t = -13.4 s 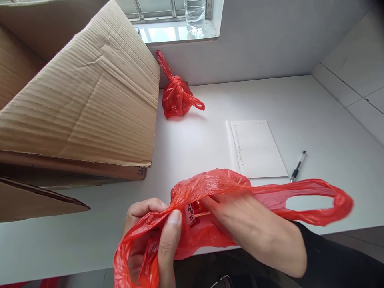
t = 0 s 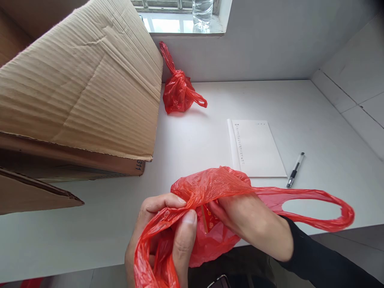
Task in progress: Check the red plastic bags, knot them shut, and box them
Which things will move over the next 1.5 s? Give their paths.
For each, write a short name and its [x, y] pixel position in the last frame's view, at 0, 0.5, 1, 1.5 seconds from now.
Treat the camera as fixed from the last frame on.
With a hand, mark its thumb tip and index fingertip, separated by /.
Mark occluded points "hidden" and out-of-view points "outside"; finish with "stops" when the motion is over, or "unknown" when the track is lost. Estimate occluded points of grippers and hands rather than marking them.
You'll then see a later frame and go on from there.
right hand: [212, 204]/[206, 197] [217, 207]/[207, 208] [230, 197]/[218, 200] [244, 203]/[236, 212]

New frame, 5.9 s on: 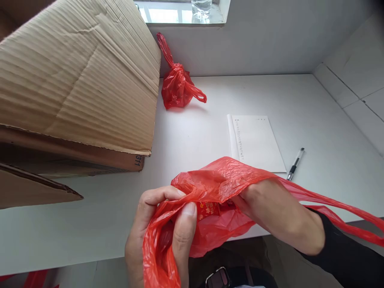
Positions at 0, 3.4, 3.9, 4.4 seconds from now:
red plastic bag with packets: [207, 208] hidden hidden [184, 99]

